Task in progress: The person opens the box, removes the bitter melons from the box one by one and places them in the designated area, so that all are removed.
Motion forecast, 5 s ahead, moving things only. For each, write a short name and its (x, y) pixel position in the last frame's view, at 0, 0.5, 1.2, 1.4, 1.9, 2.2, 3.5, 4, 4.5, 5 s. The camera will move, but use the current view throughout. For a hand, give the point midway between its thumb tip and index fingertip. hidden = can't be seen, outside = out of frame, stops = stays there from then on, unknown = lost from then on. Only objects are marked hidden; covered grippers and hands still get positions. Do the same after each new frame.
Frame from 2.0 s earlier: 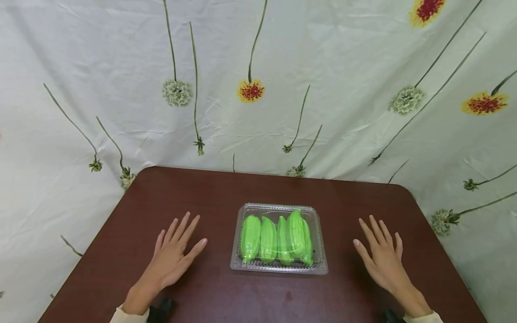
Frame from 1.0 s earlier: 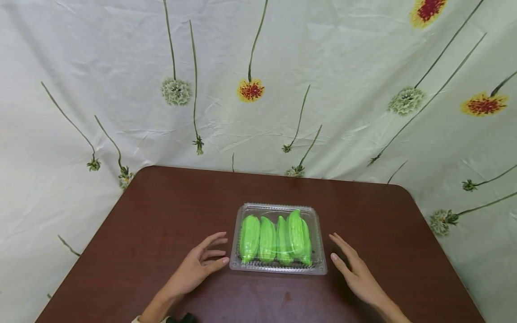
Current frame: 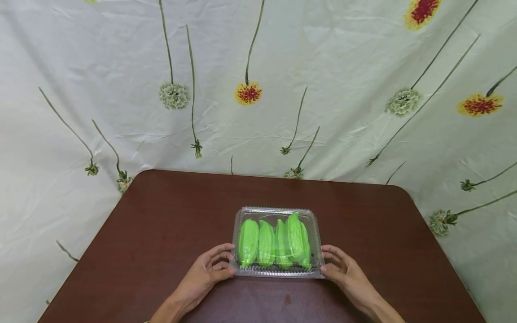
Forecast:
clear plastic clamshell box: (277, 243) (277, 243) (276, 243) (275, 241) (275, 243) (274, 243) (275, 239) (274, 237) stops
left hand: (225, 256) (229, 257) (231, 263) (233, 264) (234, 266) (232, 268) (226, 248) (227, 247) (226, 246) (226, 252)
right hand: (309, 257) (307, 261) (304, 268) (304, 270) (304, 271) (307, 270) (315, 241) (316, 217) (306, 202) (301, 204)

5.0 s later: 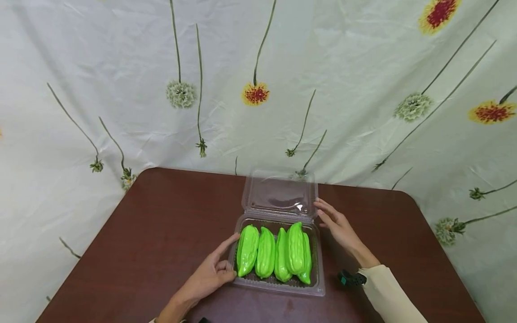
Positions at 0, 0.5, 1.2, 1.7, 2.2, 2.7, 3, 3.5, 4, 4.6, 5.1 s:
green bitter melon: (296, 249) (296, 249) (296, 249) (296, 249) (296, 249) (296, 249) (293, 254) (293, 253) (296, 250) (307, 241) (316, 233)
right hand: (305, 207) (300, 209) (299, 209) (287, 225) (278, 241) (276, 245) (277, 244) (278, 245) (280, 241) (290, 232) (300, 224)

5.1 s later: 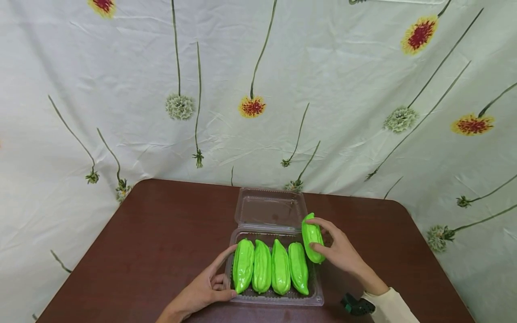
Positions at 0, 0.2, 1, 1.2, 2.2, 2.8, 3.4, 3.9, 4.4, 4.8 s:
green bitter melon: (313, 239) (316, 236) (326, 231) (327, 232) (325, 231) (319, 231) stops
right hand: (297, 232) (301, 230) (311, 224) (312, 224) (313, 222) (310, 222) (303, 217) (282, 222) (260, 233) (245, 240)

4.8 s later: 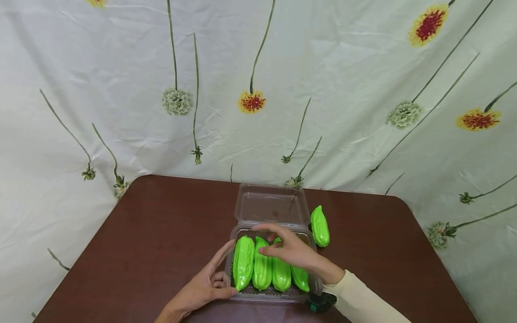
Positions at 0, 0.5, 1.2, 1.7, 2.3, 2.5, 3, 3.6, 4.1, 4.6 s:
green bitter melon: (243, 262) (243, 262) (243, 262) (243, 262) (243, 262) (243, 261) (242, 260) (242, 259) (245, 253) (257, 245)
right hand: (245, 238) (238, 242) (231, 248) (229, 251) (230, 252) (230, 251) (228, 251) (227, 252) (230, 243) (242, 234)

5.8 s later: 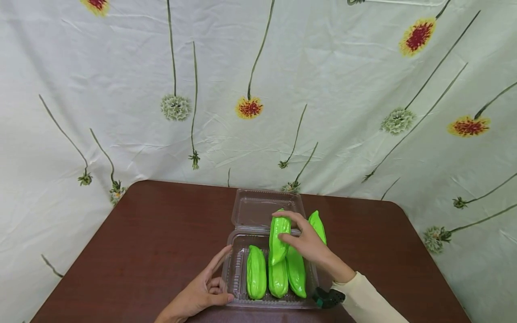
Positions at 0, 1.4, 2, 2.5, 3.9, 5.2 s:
green bitter melon: (279, 237) (317, 226) (329, 220) (335, 224) (333, 231) (334, 230)
right hand: (265, 224) (304, 210) (316, 210) (323, 213) (320, 220) (326, 211)

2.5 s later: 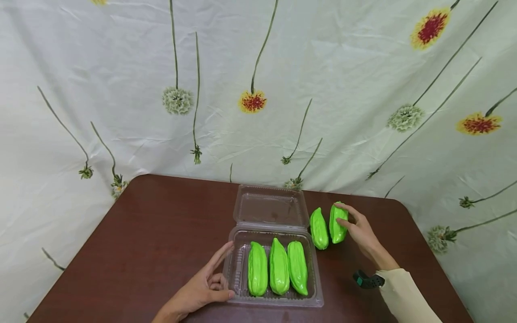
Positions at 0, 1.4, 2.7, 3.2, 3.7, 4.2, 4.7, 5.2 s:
right hand: (326, 210) (323, 217) (329, 208) (313, 210) (295, 216) (271, 232) (249, 247) (243, 254)

